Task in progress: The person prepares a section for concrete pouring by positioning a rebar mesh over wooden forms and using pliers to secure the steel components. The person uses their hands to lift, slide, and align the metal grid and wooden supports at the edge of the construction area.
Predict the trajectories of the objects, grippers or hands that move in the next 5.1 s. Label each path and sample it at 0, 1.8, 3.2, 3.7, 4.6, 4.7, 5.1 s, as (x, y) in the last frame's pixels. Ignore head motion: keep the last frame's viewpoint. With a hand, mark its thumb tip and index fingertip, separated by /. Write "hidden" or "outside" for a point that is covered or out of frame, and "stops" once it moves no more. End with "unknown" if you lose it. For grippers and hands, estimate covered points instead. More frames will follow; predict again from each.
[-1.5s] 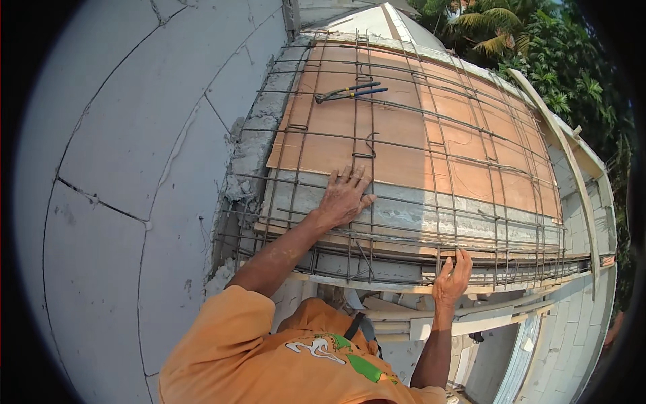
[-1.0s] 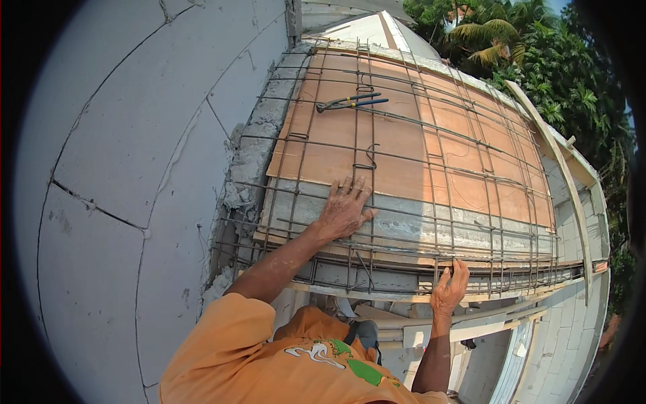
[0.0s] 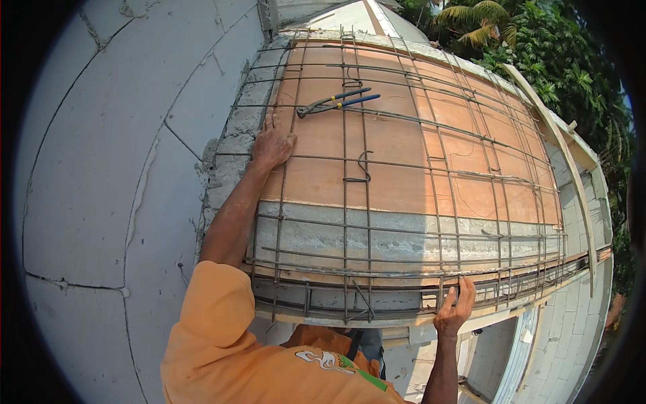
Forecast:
left hand: (292, 133)/(273, 111) (392, 169)/(382, 143) unknown
right hand: (454, 287)/(461, 276) (451, 282)/(460, 272) (512, 272)/(520, 262) (510, 275)/(517, 265) (506, 277)/(514, 266) stops

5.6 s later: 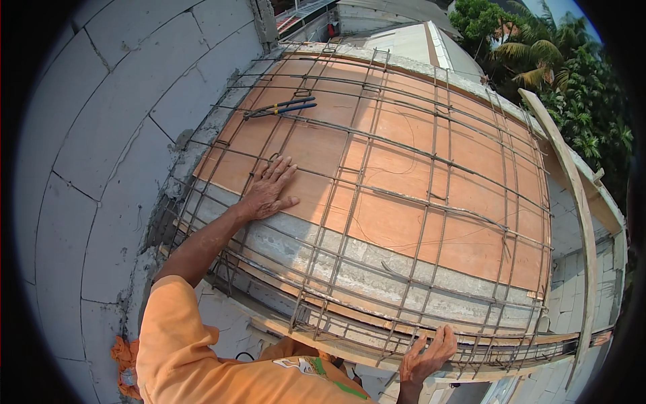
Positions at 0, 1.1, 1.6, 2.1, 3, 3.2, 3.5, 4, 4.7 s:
right hand: (425, 338)/(441, 328) (430, 332)/(446, 324) (425, 376)/(444, 375) (283, 402)/outside (214, 384)/(214, 385) (203, 381)/(201, 380) (222, 398)/(221, 397) (243, 394)/(245, 395) (231, 391)/(232, 391)

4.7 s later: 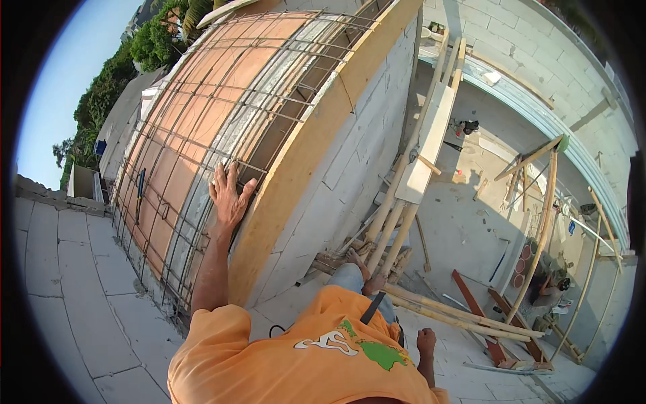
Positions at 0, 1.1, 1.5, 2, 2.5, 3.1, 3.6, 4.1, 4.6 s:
long straight steel rebar rod: hidden (209, 154) (177, 162) (268, 199) (320, 155) (404, 123) (400, 93) (405, 58) (437, 50)
left hand: (253, 179)/(232, 162) (211, 152)/(210, 147) (185, 162)/(182, 160) (266, 197)/(264, 192) (276, 167)/(263, 142) (293, 170)/(275, 145) (294, 171)/(277, 152) (294, 172)/(276, 154) (290, 179)/(273, 163)
right hand: (420, 329)/(422, 329) (441, 293)/(442, 295) (435, 250)/(438, 246) (452, 211)/(478, 185) (416, 268)/(422, 274) (458, 246)/(460, 254) (464, 180)/(469, 197) (468, 103)/(481, 118) (517, 100)/(526, 112)

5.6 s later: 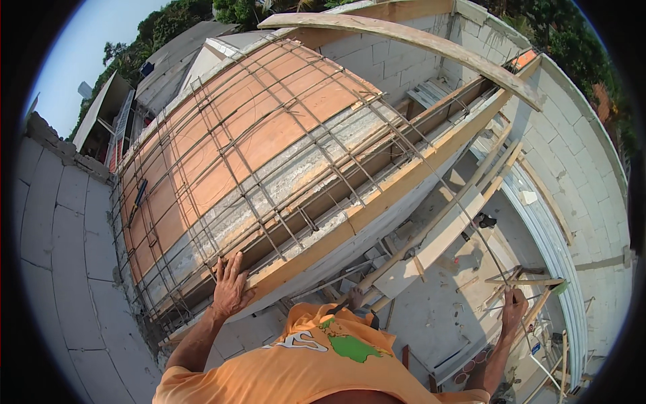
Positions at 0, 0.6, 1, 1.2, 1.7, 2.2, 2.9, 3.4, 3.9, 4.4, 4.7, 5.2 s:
long straight steel rebar rod: (454, 197) (435, 171) (424, 162) (424, 164) (435, 168) (459, 213) (469, 232) (466, 223) (463, 216) (451, 199) (447, 193) (427, 164)
right hand: (508, 286)/(510, 298) (490, 250)/(492, 266) (476, 233)/(477, 248) (468, 225)/(471, 240) (466, 204)/(471, 217) (520, 318)/(519, 333) (521, 337)/(522, 353) (520, 324)/(522, 338) (520, 313)/(523, 327) (508, 289)/(507, 305) (501, 279)/(503, 296) (482, 236)/(487, 255)

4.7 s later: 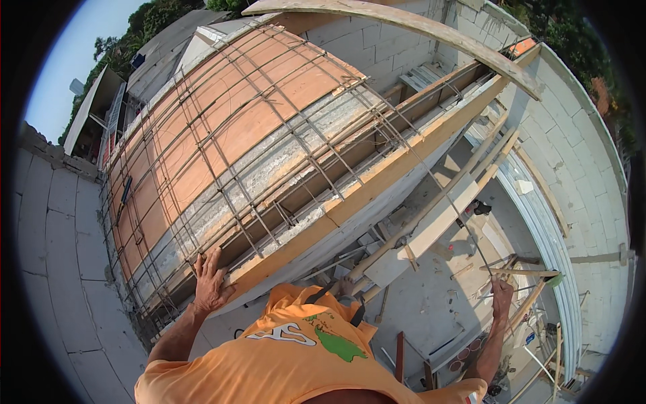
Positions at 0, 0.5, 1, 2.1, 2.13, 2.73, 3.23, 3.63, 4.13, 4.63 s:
long straight steel rebar rod: (437, 183) (414, 153) (405, 136) (389, 122) (387, 123) (376, 112) (376, 112) (382, 104) (364, 88) (364, 85)
left hand: (235, 286)/(226, 268) (237, 287)/(227, 270) (239, 287)/(230, 270) (237, 283)/(228, 266) (234, 280)/(225, 263) (294, 43)/(284, 33) (305, 46)/(300, 39) (305, 39)/(287, 39) (307, 41)/(291, 44) (308, 43)/(291, 44)
right hand: (493, 275)/(495, 292) (473, 231)/(478, 251) (468, 206)/(476, 225) (449, 194)/(452, 201) (453, 197)/(455, 203) (468, 219)/(466, 218) (470, 220)/(470, 227) (469, 217)/(471, 224) (468, 220)/(472, 228) (476, 220)/(480, 227)

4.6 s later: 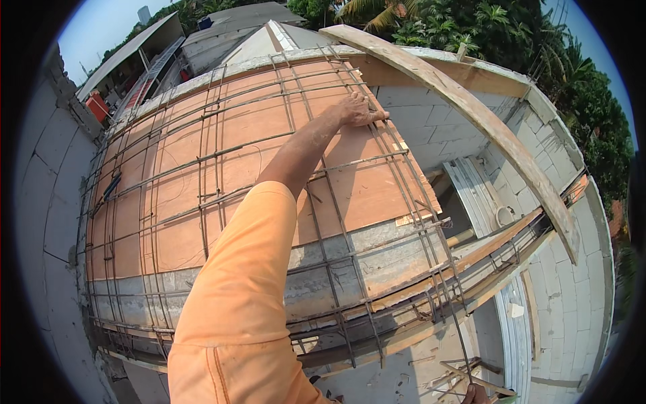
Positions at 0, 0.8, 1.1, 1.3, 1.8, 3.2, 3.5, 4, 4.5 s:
long straight steel rebar rod: (433, 214) (434, 213) (421, 215) (433, 214) (420, 211) (422, 216) (421, 217) (428, 221) (426, 224)
left hand: (388, 117)/(364, 103) (386, 112)/(365, 96) (383, 109)/(362, 95) (384, 108)/(364, 92) (385, 107)/(362, 93) (374, 106)/(360, 88) (373, 105)/(369, 95) (373, 103)/(360, 102) (365, 101)/(368, 94)
right hand: (466, 384)/(466, 387) (459, 379)/(462, 381) (453, 376)/(457, 376) (454, 375)/(458, 376) (454, 372)/(460, 372) (454, 371)/(461, 369) (458, 374)/(463, 373) (466, 375)/(470, 374) (453, 381)/(454, 382)

